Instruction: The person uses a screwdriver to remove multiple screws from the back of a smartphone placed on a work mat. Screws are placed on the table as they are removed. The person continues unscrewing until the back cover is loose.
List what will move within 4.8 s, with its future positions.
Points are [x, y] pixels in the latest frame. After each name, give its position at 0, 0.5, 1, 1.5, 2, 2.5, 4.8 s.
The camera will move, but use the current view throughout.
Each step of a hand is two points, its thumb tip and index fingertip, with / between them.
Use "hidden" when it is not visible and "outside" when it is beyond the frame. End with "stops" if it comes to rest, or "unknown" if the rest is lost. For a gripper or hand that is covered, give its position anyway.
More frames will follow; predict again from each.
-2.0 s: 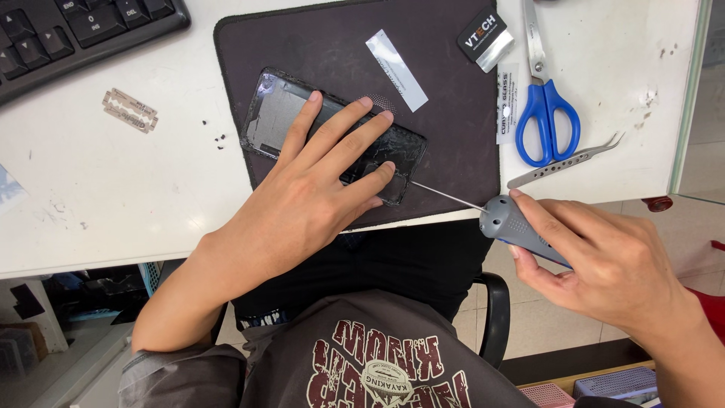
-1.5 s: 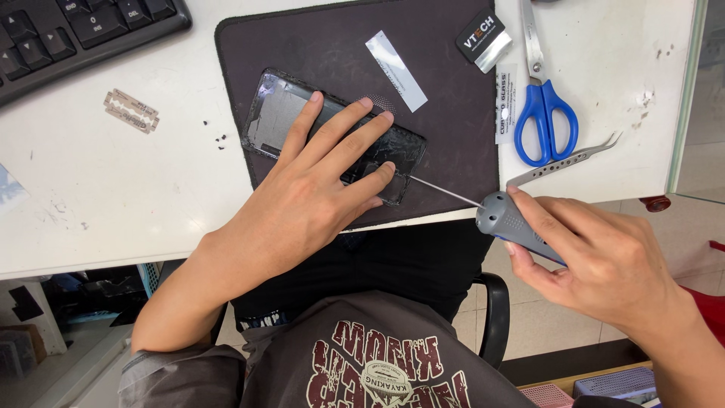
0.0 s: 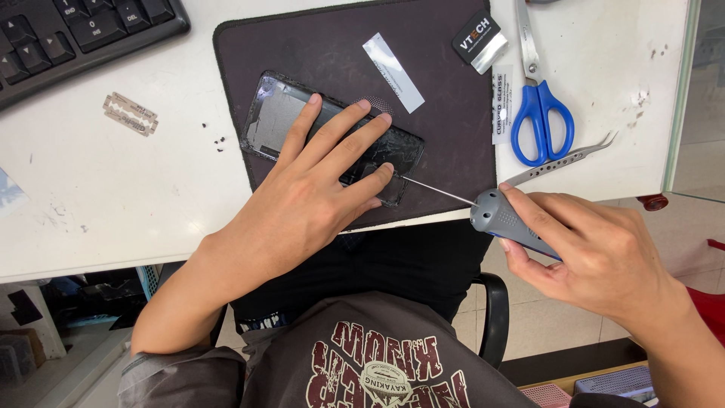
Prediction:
black phone back cover: [333, 138] [331, 141] [342, 151] [342, 151] [342, 151] [342, 151] [335, 144]
gray electric screwdriver: [509, 220] [507, 218] [486, 252] [493, 260] [522, 233] [532, 234] [504, 237]
left hand: [377, 207]/[385, 174] [376, 210]/[386, 173] [423, 242]/[429, 219] [233, 171]/[259, 174] [201, 165]/[198, 134] [358, 223]/[360, 185] [387, 215]/[392, 179]
right hand: [511, 242]/[510, 195] [509, 241]/[510, 190] [486, 268]/[489, 217] [490, 276]/[492, 229] [518, 247]/[518, 215] [531, 245]/[537, 200] [506, 262]/[506, 209]

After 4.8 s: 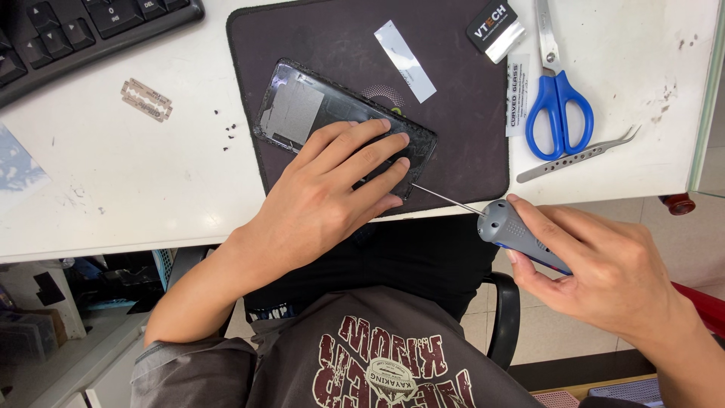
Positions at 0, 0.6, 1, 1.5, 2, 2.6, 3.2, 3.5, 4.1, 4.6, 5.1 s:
gray electric screwdriver: [515, 230] [519, 229] [521, 223] [525, 222] [511, 258] [477, 266] [435, 273] [426, 279] [454, 281] [432, 290] [444, 296]
left hand: [395, 203]/[400, 167] [396, 203]/[401, 167] [396, 203]/[401, 166] [396, 202]/[404, 165] [437, 232]/[443, 211] [78, 146]/[119, 140] [319, 230]/[312, 202] [367, 235]/[379, 233] [203, 191]/[232, 167] [392, 237]/[406, 238] [191, 204]/[233, 207]
right hand: [517, 256]/[518, 201] [520, 254]/[521, 199] [524, 251]/[528, 195] [528, 244]/[531, 191] [507, 273]/[515, 222] [475, 284]/[476, 236] [428, 284]/[447, 241] [417, 289]/[441, 248] [447, 293]/[467, 253] [455, 308]/[417, 288] [456, 309]/[435, 269]

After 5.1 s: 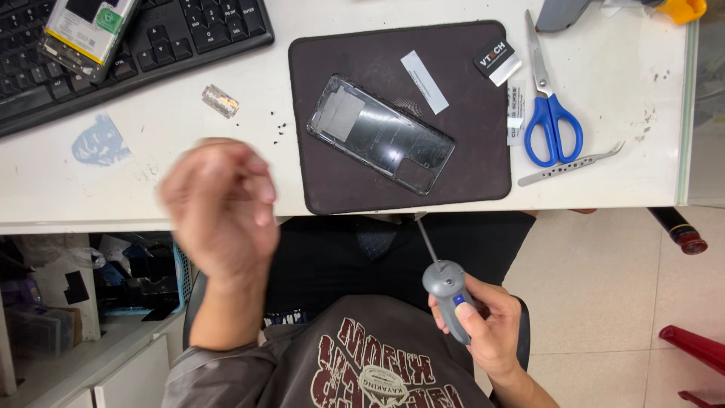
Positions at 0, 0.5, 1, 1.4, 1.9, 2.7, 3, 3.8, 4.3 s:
gray electric screwdriver: [447, 291] [446, 283] [441, 281] [437, 282] [443, 277] [541, 250] [541, 244] [524, 246] [518, 256]
left hand: [255, 161]/[283, 169] [403, 235]/[414, 232] [401, 233]/[405, 234] [390, 226]/[393, 226] [319, 189]/[340, 192] [250, 134]/[248, 115] [312, 151]/[319, 125] [415, 193]/[428, 151] [413, 193]/[428, 153]
right hand: [458, 301]/[440, 269] [432, 286]/[468, 264] [424, 279]/[460, 260] [422, 283]/[455, 263] [433, 295]/[441, 263] [527, 261]/[542, 239] [540, 259]/[554, 216] [528, 271]/[533, 221] [519, 283]/[527, 233]

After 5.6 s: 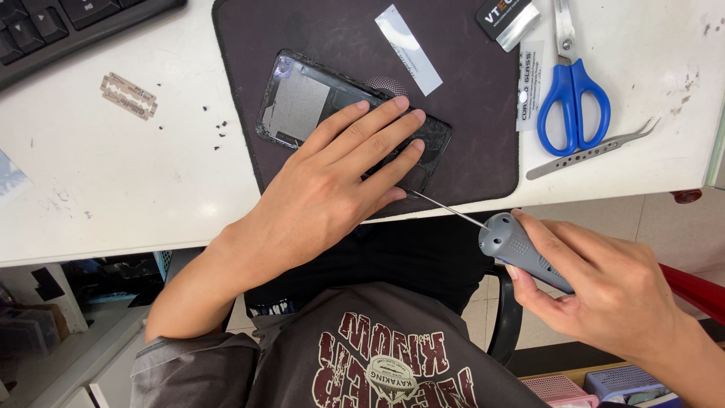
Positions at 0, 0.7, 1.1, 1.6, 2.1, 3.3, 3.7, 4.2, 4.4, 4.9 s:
black phone back cover: [353, 122] [343, 159] [349, 179] [353, 175] stops
gray electric screwdriver: [517, 246] [531, 253] [528, 250] [525, 248] [527, 249] [524, 246] [528, 245] [517, 247] stops
left hand: [402, 197]/[417, 148] [380, 200]/[381, 119] [389, 208]/[391, 132] [377, 208]/[399, 159] [376, 225]/[405, 182] [379, 231]/[392, 205] [381, 233]/[392, 206] [381, 228]/[405, 179] [387, 227]/[406, 178] [400, 228]/[406, 177]
right hand: [517, 274]/[525, 220] [530, 276]/[547, 227] [525, 267]/[542, 220] [524, 267]/[540, 220] [525, 269]/[541, 220] [525, 276]/[543, 219] [528, 272]/[546, 216] [520, 277]/[534, 221] stops

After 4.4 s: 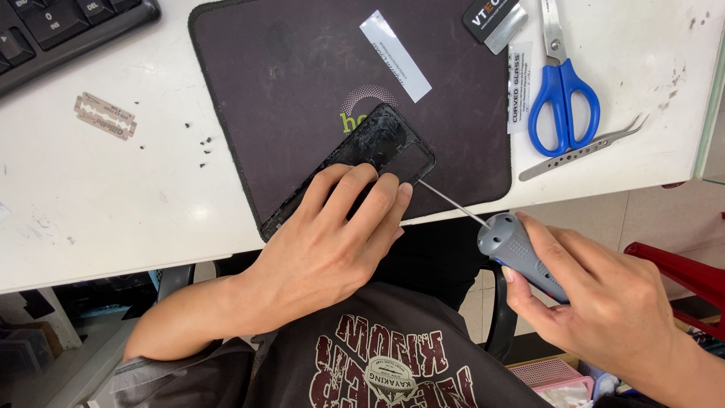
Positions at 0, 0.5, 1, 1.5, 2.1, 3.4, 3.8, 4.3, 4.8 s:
black phone back cover: [348, 180] [347, 179] [351, 179] [351, 158] [351, 158] [353, 143] [364, 134] [368, 139] [369, 138]
gray electric screwdriver: [513, 248] [511, 250] [516, 252] [494, 266] [471, 279] [525, 219] [519, 222] [517, 229] [515, 230]
left hand: [381, 234]/[398, 183] [394, 234]/[398, 183] [393, 232]/[401, 181] [411, 243]/[416, 212] [140, 210]/[173, 220] [369, 179]/[319, 102] [368, 192]/[399, 130] [361, 191]/[401, 143] [362, 191]/[401, 143]
right hand: [518, 277]/[531, 221] [514, 278]/[529, 221] [518, 273]/[532, 221] [487, 284]/[492, 234] [465, 295]/[470, 250] [520, 237]/[536, 186] [518, 248]/[535, 192] [515, 257]/[532, 201] [515, 256]/[531, 201]

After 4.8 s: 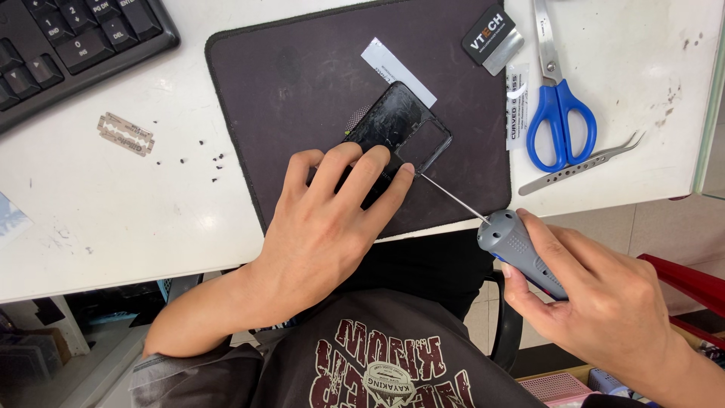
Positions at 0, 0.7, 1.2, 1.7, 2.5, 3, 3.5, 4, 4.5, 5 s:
black phone back cover: [373, 161] [373, 159] [372, 159] [372, 160] [372, 160] [370, 159] [353, 185] stops
gray electric screwdriver: [513, 246] [510, 243] [514, 239] [514, 240] [518, 237] [517, 246] [474, 282] [485, 274] [521, 250] [520, 245]
left hand: [366, 210]/[402, 165] [364, 206]/[403, 164] [363, 207]/[402, 163] [366, 205]/[403, 164] [368, 207]/[404, 164] [377, 202]/[402, 156] [403, 249]/[412, 237] [121, 193]/[130, 189] [183, 172]/[168, 143] [112, 171]/[98, 143]
right hand: [513, 271]/[528, 218] [507, 269]/[522, 213] [511, 264]/[527, 213] [512, 264]/[523, 209] [514, 263]/[528, 209] [514, 268]/[528, 217] [466, 295]/[474, 246] [480, 286]/[487, 248] [511, 260]/[515, 230] [512, 253]/[515, 222]

